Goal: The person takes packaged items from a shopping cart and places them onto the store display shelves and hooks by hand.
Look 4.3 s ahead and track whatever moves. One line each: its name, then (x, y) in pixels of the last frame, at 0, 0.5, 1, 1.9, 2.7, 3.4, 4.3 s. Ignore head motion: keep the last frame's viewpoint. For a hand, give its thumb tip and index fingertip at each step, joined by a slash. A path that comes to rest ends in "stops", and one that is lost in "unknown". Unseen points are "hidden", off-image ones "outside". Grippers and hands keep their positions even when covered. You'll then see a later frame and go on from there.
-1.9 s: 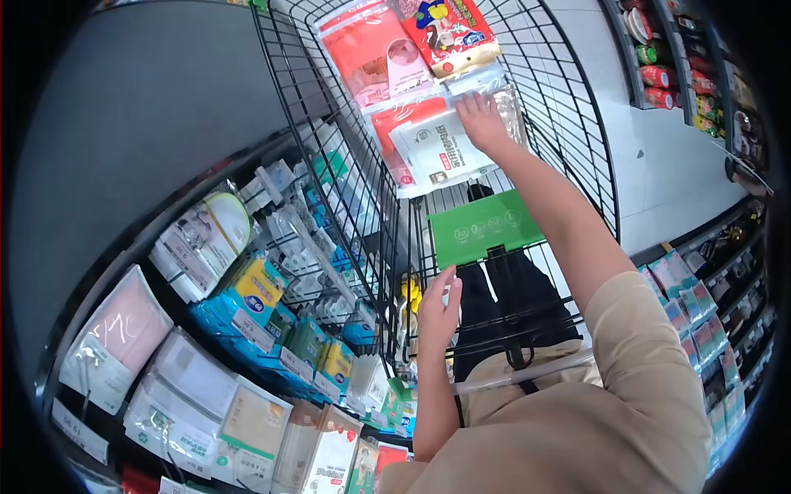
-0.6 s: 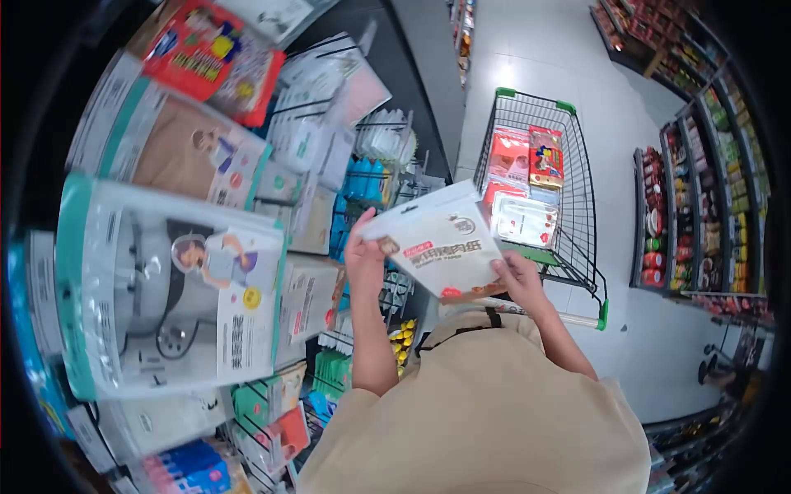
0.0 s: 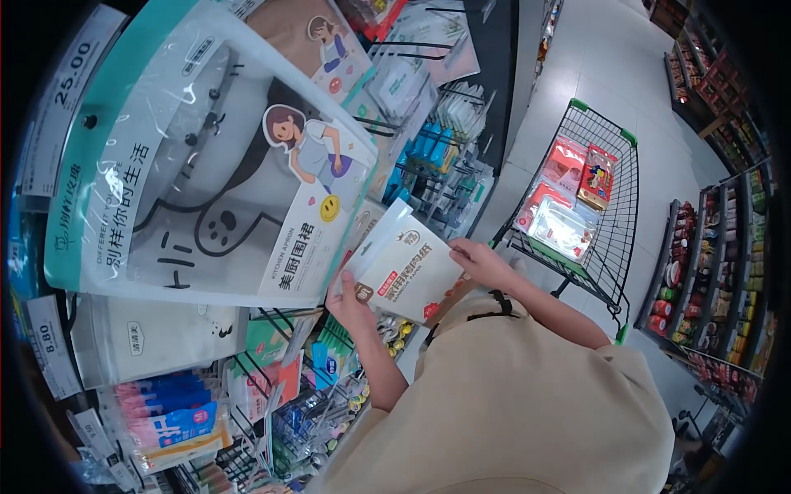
white barbecue paper pack: (407, 267) (381, 258) (387, 259) (365, 243) stops
left hand: (345, 273)/(344, 266) (309, 278)/(301, 271) (320, 279)/(317, 272) (314, 277)/(309, 270) (411, 272)/(411, 276) (561, 235)/(557, 232) (557, 227)/(554, 228)
right hand: (453, 254)/(451, 249) (424, 237)/(422, 233) (430, 240)/(428, 236) (439, 260)/(436, 232) (478, 251)/(474, 241) (579, 237)/(574, 238) (574, 215)/(575, 210)

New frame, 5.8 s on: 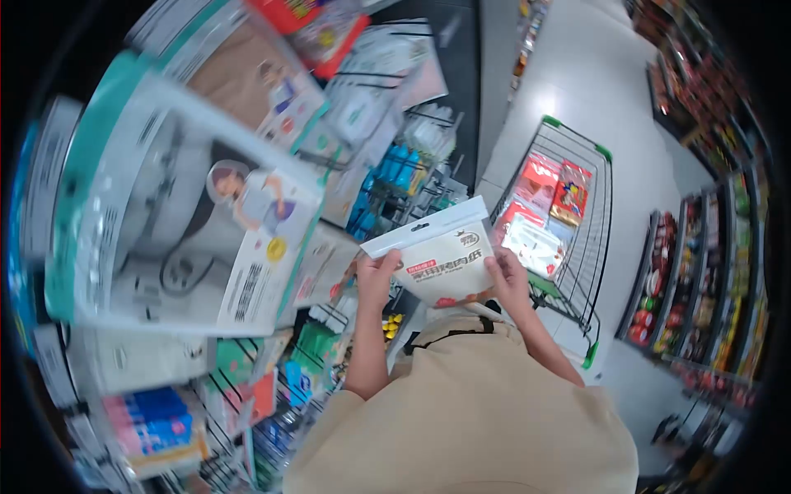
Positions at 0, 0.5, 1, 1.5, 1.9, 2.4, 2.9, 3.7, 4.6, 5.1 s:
white barbecue paper pack: (440, 257) (363, 297) (348, 290) (344, 289) (345, 284) (330, 268) stops
left hand: (394, 253)/(393, 240) (307, 307)/(310, 299) (305, 302)/(302, 293) (292, 299)/(296, 291) (291, 298)/(293, 291) (290, 297)/(288, 290) (299, 316)/(301, 311) (474, 257)/(474, 256) (507, 249)/(507, 249) (504, 246)/(506, 245)
right hand: (489, 259)/(487, 256) (396, 281)/(392, 271) (380, 270)/(374, 261) (374, 265)/(370, 256) (381, 265)/(379, 255) (405, 271)/(400, 253) (435, 272)/(428, 257) (507, 258)/(506, 252) (546, 233)/(547, 229) (546, 243)/(545, 242)

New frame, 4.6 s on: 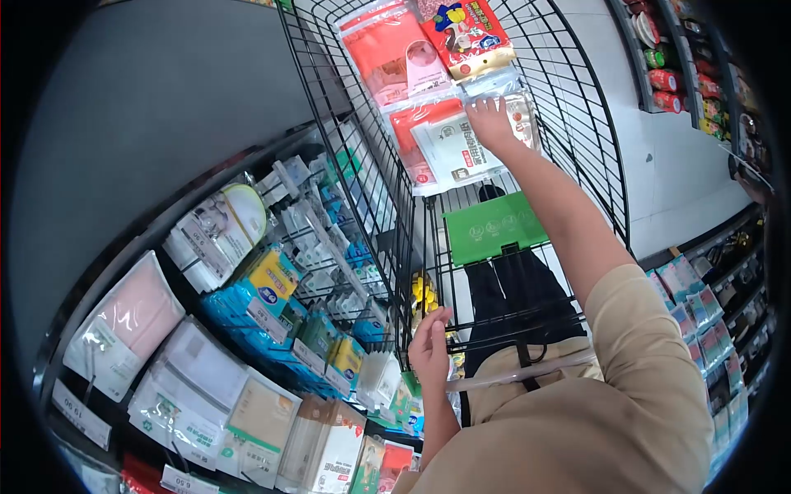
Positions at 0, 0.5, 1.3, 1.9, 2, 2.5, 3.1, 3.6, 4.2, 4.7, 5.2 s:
white barbecue paper pack: (471, 144) (475, 145) (393, 468) (361, 458) (359, 458) (349, 470) (350, 470) (344, 465) (333, 463) stops
left hand: (438, 324)/(440, 309) (429, 352)/(432, 335) outside/(321, 478) (353, 483)/(348, 478) (355, 482)/(351, 477) outside/(341, 490) outside/(340, 487) (346, 492)/(340, 484) (354, 479)/(355, 471) (365, 446)/(372, 436) (443, 350)/(443, 335)
right hand: (478, 117)/(474, 107) (491, 145)/(488, 143) outside/(465, 488) (371, 470)/(373, 461) (364, 470)/(365, 462) (343, 483)/(342, 474) (346, 477)/(347, 466) (351, 463)/(342, 453) (374, 436)/(359, 427) (420, 393)/(413, 382) (506, 241)/(509, 222)

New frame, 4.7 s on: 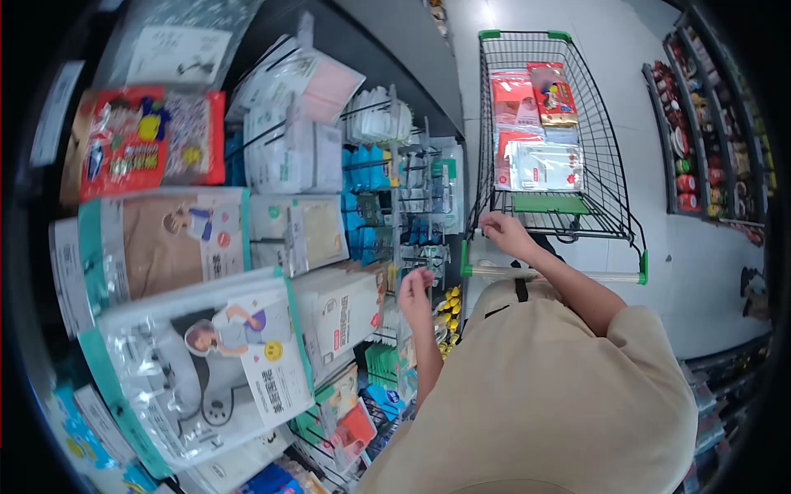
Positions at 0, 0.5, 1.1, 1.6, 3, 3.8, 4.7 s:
white barbecue paper pack: (545, 167) (545, 167) (541, 166) (546, 157) (378, 323) (360, 318) (357, 328)
left hand: (410, 274)/(420, 271) (512, 199)/(512, 198) (505, 196)/(507, 196) (503, 196)/(505, 195) (344, 356)/(343, 349) (321, 359)/(319, 356) (322, 367)/(320, 363)
right hand: (486, 229)/(483, 221) (553, 182)/(556, 175) (548, 146)/(548, 141) (554, 162)/(552, 160) (398, 300)/(401, 294) (365, 294)/(368, 289) (367, 302)/(369, 296)

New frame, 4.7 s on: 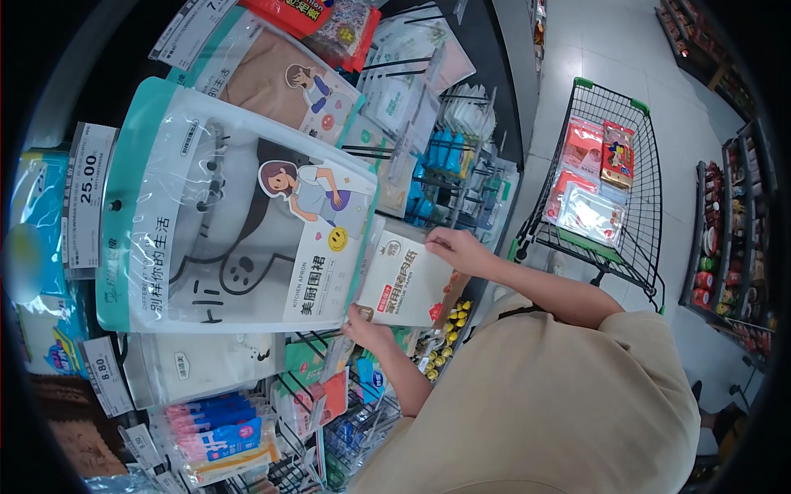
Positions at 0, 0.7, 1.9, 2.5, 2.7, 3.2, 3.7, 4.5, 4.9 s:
white barbecue paper pack: (400, 277) (403, 279) (408, 278) (400, 267) (389, 257) stops
left hand: (348, 303)/(345, 300) (350, 303)/(345, 298) (350, 299)/(347, 291) (351, 298)/(353, 296) (348, 302)/(354, 299) (380, 292)/(385, 283) (373, 258)/(372, 247) (536, 217)/(537, 219) (541, 217)/(542, 221)
right hand: (430, 248)/(431, 245) (432, 249)/(434, 248) (435, 249)/(437, 245) (441, 256)/(435, 236) (448, 257)/(442, 235) (516, 233)/(512, 217) (573, 225)/(573, 213) (600, 206)/(599, 200) (598, 198)/(597, 195)

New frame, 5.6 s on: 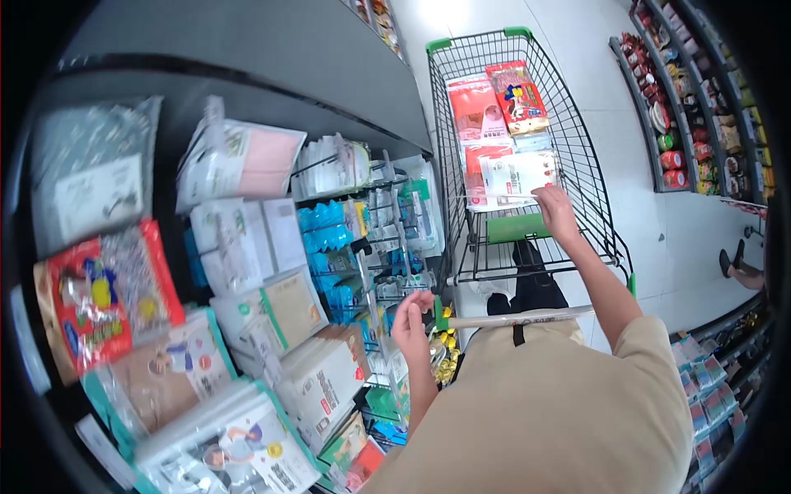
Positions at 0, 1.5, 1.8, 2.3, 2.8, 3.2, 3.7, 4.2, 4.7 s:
white barbecue paper pack: (504, 196) (351, 401) (352, 405) (351, 402) (354, 410) (354, 407) (345, 399) (332, 383) (332, 383)
left hand: (412, 305)/(418, 293) (318, 433)/(319, 426) (321, 437)/(317, 429) (324, 435)/(319, 427) (326, 438)/(317, 426) (324, 435)/(316, 421) (324, 427)/(315, 416) (335, 421)/(337, 413) (379, 366)/(385, 358)
right hand: (541, 202)/(535, 196) (346, 388)/(349, 379) (345, 391)/(346, 382) (348, 385)/(352, 377) (345, 391)/(348, 384) (346, 388)/(350, 380) (348, 378)/(346, 366) (370, 361)/(353, 345) (461, 261)/(454, 254)

